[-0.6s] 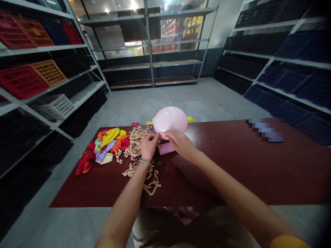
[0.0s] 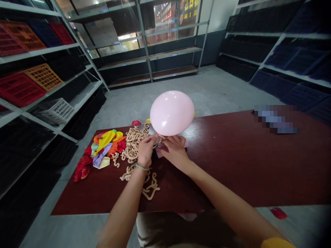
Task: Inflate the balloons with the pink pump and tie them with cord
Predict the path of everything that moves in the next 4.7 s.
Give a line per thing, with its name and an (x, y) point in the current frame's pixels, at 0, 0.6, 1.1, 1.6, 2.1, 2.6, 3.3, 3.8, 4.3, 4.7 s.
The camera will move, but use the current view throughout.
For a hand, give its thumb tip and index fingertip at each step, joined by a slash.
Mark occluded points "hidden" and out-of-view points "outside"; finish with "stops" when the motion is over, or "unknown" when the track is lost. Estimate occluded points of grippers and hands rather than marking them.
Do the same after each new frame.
light pink balloon: (172, 113) (174, 119) (164, 120) (169, 123) (168, 124) (166, 123) (167, 122) (168, 122) (166, 123) (164, 122)
short beige cord piece: (160, 140) (163, 144) (166, 139) (171, 140) (170, 141) (168, 141) (165, 138) (164, 141) (165, 145) (162, 142)
left hand: (158, 136)/(159, 136) (159, 137)/(160, 141) (158, 137)/(153, 138) (166, 141)/(170, 138) (170, 145)/(170, 147) (167, 143)/(167, 147) (161, 137)/(163, 141) (164, 141)/(165, 141) (165, 146)/(165, 144) (162, 143)/(160, 141)
right hand: (159, 147)/(160, 144) (167, 152)/(168, 156) (176, 138)/(177, 145) (177, 140)/(175, 146) (176, 135)/(175, 142) (169, 139)/(167, 141) (176, 140)/(170, 140) (174, 139)/(170, 138) (169, 143)/(168, 142) (169, 143)/(168, 144)

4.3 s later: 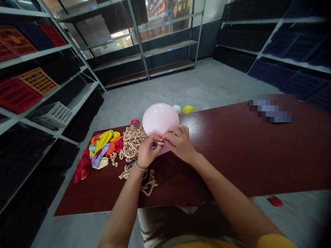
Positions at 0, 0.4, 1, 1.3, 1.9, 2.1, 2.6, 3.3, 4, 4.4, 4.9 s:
light pink balloon: (160, 120) (158, 120) (158, 118) (158, 119) (163, 120) (163, 120) (164, 119) (165, 116) (163, 83) (163, 83) hidden
short beige cord piece: (160, 143) (157, 140) (158, 141) (159, 142) (162, 143) (159, 141) (158, 141) (157, 139) (169, 106) hidden hidden
left hand: (161, 144)/(161, 141) (158, 140)/(156, 138) (157, 142)/(157, 139) (158, 143)/(159, 140) (159, 141)/(160, 139) (157, 139)/(158, 137) (156, 138)/(156, 136) (155, 136)/(155, 134) (151, 134)/(150, 124) (149, 135)/(152, 132) (132, 145)/(134, 141)
right hand: (164, 139)/(163, 139) (163, 140)/(163, 141) (162, 140)/(162, 140) (163, 140)/(162, 140) (170, 136)/(170, 138) (167, 137)/(166, 135) (167, 137)/(167, 135) (168, 135)/(168, 134) (168, 136)/(166, 135) (164, 142)/(162, 139) (161, 152)/(159, 143)

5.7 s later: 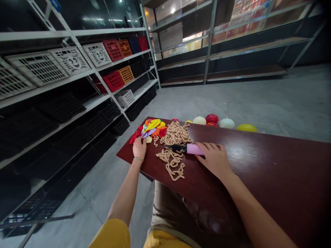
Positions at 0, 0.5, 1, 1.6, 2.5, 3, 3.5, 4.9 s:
pink hand pump: (194, 149) (204, 135) (223, 138) (212, 145) (211, 145) (212, 145) (212, 145) (214, 143)
lavender balloon: (144, 136) (171, 131) (182, 126) (177, 126) (178, 127) (179, 126) (181, 127) (153, 115)
left hand: (145, 139)/(145, 139) (171, 135)/(171, 133) (180, 126)/(182, 122) (177, 126)/(179, 122) (184, 125)/(182, 123) (183, 126)/(183, 123) (186, 127)/(186, 124) (168, 119)/(166, 122)
right hand: (199, 153)/(198, 144) (206, 142)/(211, 133) (220, 149)/(228, 135) (223, 156)/(219, 142) (222, 155)/(218, 141) (221, 155)/(218, 141) (222, 155)/(219, 142) (225, 152)/(224, 142)

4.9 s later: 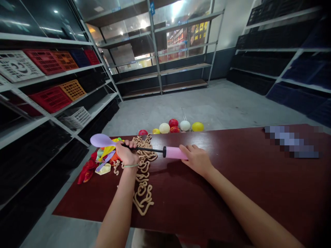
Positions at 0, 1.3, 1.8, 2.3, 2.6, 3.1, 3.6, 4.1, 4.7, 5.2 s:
pink hand pump: (172, 153) (169, 157) (164, 159) (170, 155) (166, 156) (166, 156) (164, 156) (167, 156) (171, 155) (170, 158)
lavender balloon: (101, 141) (121, 140) (95, 141) (123, 135) (121, 140) (103, 142) (108, 138) (114, 135) (100, 137) (120, 141)
left hand: (124, 140)/(122, 143) (140, 141)/(142, 146) (123, 142)/(122, 145) (146, 142)/(147, 145) (137, 140)/(137, 143) (128, 142)/(130, 145) unknown
right hand: (185, 157)/(182, 147) (178, 162)/(177, 153) (175, 165)/(174, 155) (178, 161)/(178, 153) (175, 163)/(174, 153) (176, 162)/(176, 153) (172, 164)/(173, 154) (177, 161)/(176, 152) (182, 160)/(180, 151) (179, 164)/(178, 155)

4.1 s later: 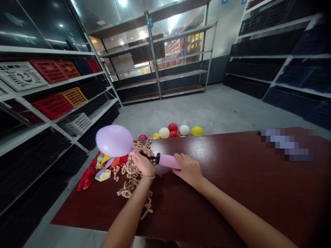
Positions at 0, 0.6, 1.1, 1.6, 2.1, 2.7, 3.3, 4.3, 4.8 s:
pink hand pump: (167, 161) (170, 160) (169, 163) (173, 158) (165, 164) (169, 161) stops
lavender balloon: (114, 141) (101, 143) (120, 146) (99, 148) (120, 147) (102, 150) (116, 148) (114, 148) (115, 150)
left hand: (138, 148)/(139, 151) (131, 147)/(130, 150) (143, 150)/(145, 154) (126, 147)/(126, 150) (141, 148)/(142, 152) (121, 148)/(121, 152) (137, 147)/(137, 150) (136, 147)/(136, 150) (139, 150)/(139, 153)
right hand: (176, 166)/(175, 157) (181, 165)/(179, 156) (178, 169)/(177, 160) (183, 163)/(182, 152) (174, 171)/(174, 161) (181, 164)/(181, 154) (177, 166)/(177, 155) stops

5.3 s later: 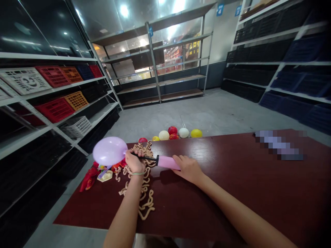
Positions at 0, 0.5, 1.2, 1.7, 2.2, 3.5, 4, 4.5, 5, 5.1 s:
pink hand pump: (165, 162) (166, 161) (164, 162) (166, 162) (168, 162) (165, 161) (173, 158) (167, 160) (170, 159) (167, 161)
lavender balloon: (110, 151) (121, 148) (92, 157) (121, 137) (96, 154) (117, 142) (117, 147) (117, 152) (98, 164) (100, 160)
left hand: (133, 149)/(132, 152) (143, 150)/(144, 153) (124, 149)/(123, 152) (144, 148)/(144, 152) (127, 149)/(127, 152) (143, 149)/(144, 153) unknown
right hand: (174, 168)/(174, 158) (176, 167)/(175, 157) (174, 168)/(173, 158) (174, 168)/(174, 158) (179, 166)/(178, 156) (175, 166)/(173, 156) (182, 161)/(180, 151) (177, 164)/(176, 154) (182, 163)/(180, 153) (179, 166)/(176, 155)

